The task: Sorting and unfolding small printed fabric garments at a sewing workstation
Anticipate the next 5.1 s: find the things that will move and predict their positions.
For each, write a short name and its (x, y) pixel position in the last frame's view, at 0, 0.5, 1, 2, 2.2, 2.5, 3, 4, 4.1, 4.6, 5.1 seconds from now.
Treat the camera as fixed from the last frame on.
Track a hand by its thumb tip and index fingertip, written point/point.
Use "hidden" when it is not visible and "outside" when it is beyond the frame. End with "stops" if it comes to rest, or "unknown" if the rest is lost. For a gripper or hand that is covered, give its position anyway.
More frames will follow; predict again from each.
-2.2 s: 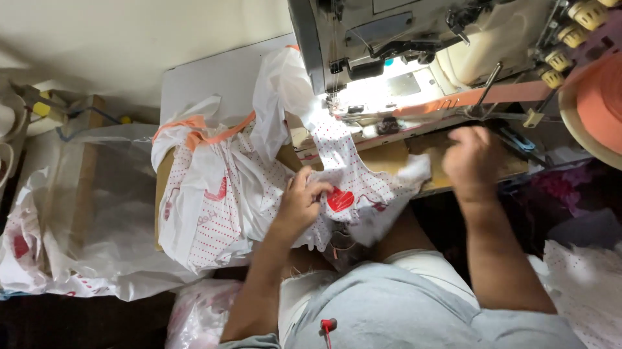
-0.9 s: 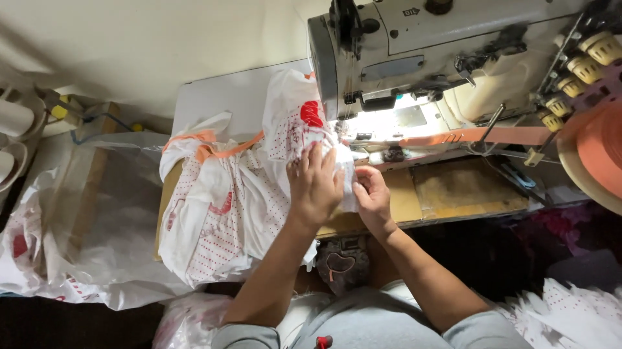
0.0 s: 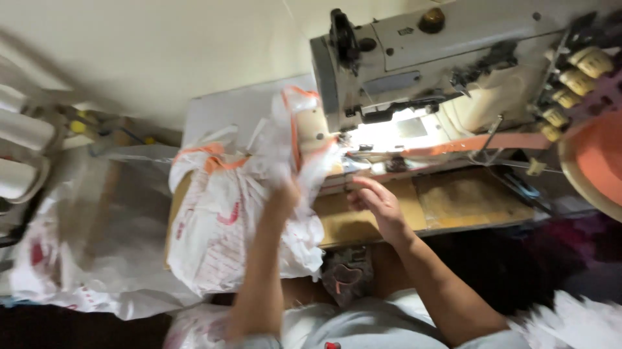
white dotted Hello Kitty top: (292, 155) (367, 209) (246, 211) (296, 188) (295, 180) (301, 179) (297, 175) (304, 195) (305, 193) (290, 185) (279, 169)
left hand: (299, 196)/(299, 189) (312, 259)/(309, 261) (300, 236)/(297, 241) (336, 160)/(329, 141) (323, 168)/(327, 155) (340, 185)/(339, 162) (310, 141)/(311, 121) (302, 243)/(320, 223) (295, 240)/(314, 223) (280, 163)/(292, 160) (289, 153)/(289, 161)
right hand: (362, 188)/(351, 178) (447, 186)/(460, 191) (307, 198)/(308, 205) (380, 189)/(381, 191) (372, 196)/(374, 198) (372, 213)/(369, 212) (342, 186)/(345, 188) (357, 211)/(352, 195) (370, 217)/(365, 203) (356, 181)/(346, 169) (367, 188)/(359, 172)

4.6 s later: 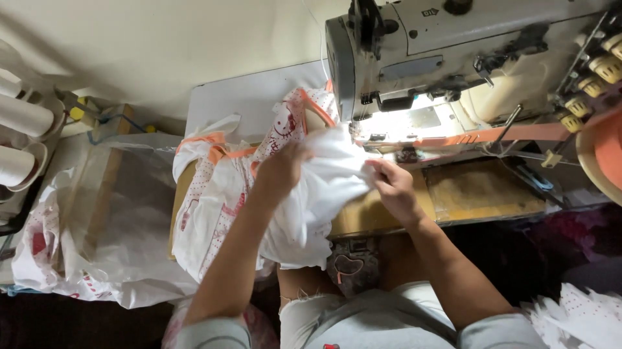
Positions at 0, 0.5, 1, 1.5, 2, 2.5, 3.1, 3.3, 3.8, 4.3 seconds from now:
white dotted Hello Kitty top: (311, 179) (292, 160) (282, 112) stops
white dotted Hello Kitty top: hidden hidden (280, 212) (268, 213) (275, 280) (295, 211) (315, 220) (324, 209) (334, 171) (340, 161)
left hand: (296, 155)/(309, 152) (304, 145)/(303, 153) (242, 153)/(241, 150) (220, 200)/(223, 199) (258, 327)/(276, 311) (284, 127)/(278, 120) (345, 173)/(350, 153) (357, 162)/(356, 141) (311, 201)/(317, 188) (327, 150)/(325, 128)
right hand: (374, 175)/(364, 163) (385, 183)/(377, 166) (346, 211)/(339, 203) (287, 214)/(279, 200) (262, 196)/(265, 187) (360, 242)/(354, 238) (381, 228)/(373, 224) (377, 217)/(375, 217) (376, 213)/(373, 218) (361, 176)/(360, 177)

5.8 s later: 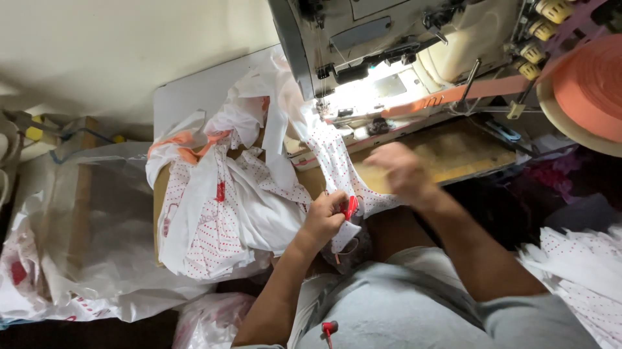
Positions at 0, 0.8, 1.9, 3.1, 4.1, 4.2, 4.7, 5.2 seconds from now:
white dotted Hello Kitty top: (326, 155) (322, 156) (291, 132) (316, 164) (259, 186) (256, 175) (273, 164) (288, 164)
left hand: (342, 217)/(347, 212) (312, 219)/(331, 211) (323, 151)/(314, 129) (323, 172)/(317, 145) (294, 192)/(294, 194) (306, 162)/(315, 154) (321, 138)/(314, 119) (330, 156)/(329, 141)
right hand: (385, 170)/(370, 167) (347, 165)/(347, 174) (353, 174)/(345, 150) (338, 197)/(333, 192) (316, 211)/(316, 203) (319, 195)/(318, 192) (362, 167)/(359, 169) (365, 187)/(358, 185)

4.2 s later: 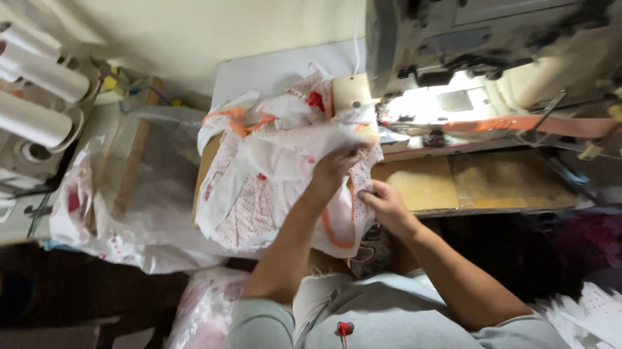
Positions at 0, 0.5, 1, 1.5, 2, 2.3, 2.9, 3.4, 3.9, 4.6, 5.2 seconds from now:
white dotted Hello Kitty top: (306, 160) (331, 148) (344, 150) (346, 135) (349, 155) (349, 153) (347, 133) (325, 144) (319, 88) stops
white dotted Hello Kitty top: hidden hidden hidden hidden hidden hidden hidden hidden (253, 197) (223, 214) (269, 209)
left hand: (355, 158)/(365, 153) (373, 138)/(370, 118) (378, 158)/(380, 143) (354, 114)/(358, 102) (337, 209)/(336, 200) (337, 209)/(344, 203) (327, 117)/(331, 116) (308, 121)/(309, 115) (253, 164)/(254, 157) (205, 208)/(202, 208) (232, 160)/(231, 154)
right hand: (358, 194)/(357, 191) (409, 175)/(405, 176) (407, 195)/(400, 192) (377, 170)/(378, 172) (384, 182)/(384, 178) (393, 189)/(396, 178) (390, 142)/(381, 134) (409, 176)/(402, 167) (371, 192)/(363, 186) (266, 150)/(265, 120) (309, 221)/(301, 193)

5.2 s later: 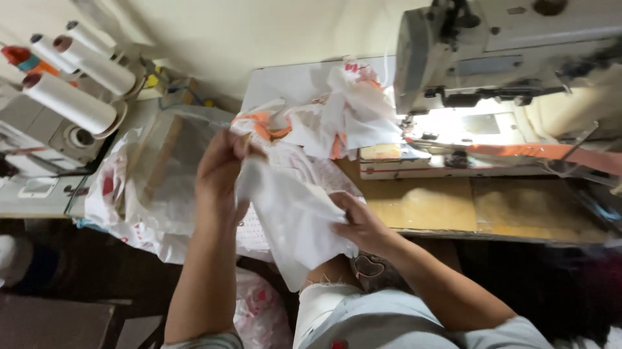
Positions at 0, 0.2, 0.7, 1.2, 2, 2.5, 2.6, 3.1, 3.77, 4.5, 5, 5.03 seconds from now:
white dotted Hello Kitty top: (292, 213) (336, 204) (357, 193) (362, 198) (376, 164) (379, 156) (381, 159) (396, 170) (375, 171) (370, 153) (371, 142) (372, 142)
left hand: (264, 163)/(263, 158) (328, 128)/(340, 121) (385, 163)/(397, 151) (411, 162)/(409, 140) (371, 148)/(365, 136) (394, 217)/(401, 216) (385, 222)/(393, 221) (386, 230)/(399, 219) (368, 161)/(370, 155) (341, 157)/(340, 145) (390, 166)/(388, 150) (388, 163)/(387, 147)
right hand: (327, 230)/(322, 201) (371, 224)/(359, 206) (406, 207)/(403, 212) (433, 207)/(428, 217) (414, 194)/(413, 202) (408, 180)/(410, 178) (412, 199)/(408, 186) (482, 187)/(475, 180) (415, 182)/(409, 187) (414, 193)/(412, 195) (418, 201)/(423, 176) (417, 199)/(422, 173)

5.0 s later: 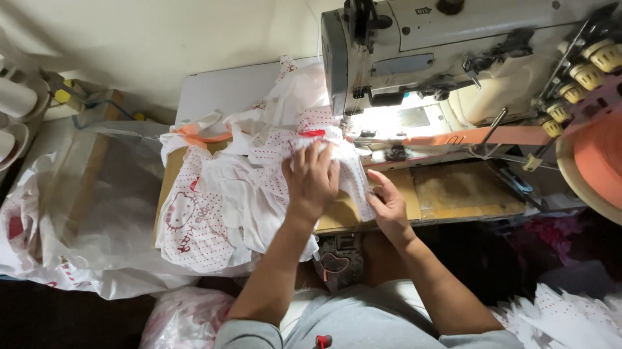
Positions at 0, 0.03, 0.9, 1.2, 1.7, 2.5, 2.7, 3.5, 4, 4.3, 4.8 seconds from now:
white dotted Hello Kitty top: (313, 141) (314, 140) (293, 131) (333, 191) (288, 202) (307, 186) (311, 181) (312, 180) (321, 174) (322, 165) (323, 168)
left hand: (334, 163)/(330, 147) (332, 160)/(329, 144) (291, 169)/(294, 165) (334, 198)/(337, 173) (313, 212)/(318, 206) (336, 155)/(348, 152) (336, 165)/(346, 159) (343, 171)/(344, 147) (355, 161)/(350, 142) (349, 166)/(344, 149) (320, 124)/(323, 101)
right hand: (364, 194)/(366, 169) (363, 193)/(365, 167) (365, 181)/(355, 168) (360, 223)/(353, 218) (310, 188)/(293, 177) (335, 198)/(335, 195) (364, 203)/(361, 203) (345, 184)/(351, 149) (384, 192)/(385, 190) (368, 199)/(368, 196) (354, 188)/(355, 191)

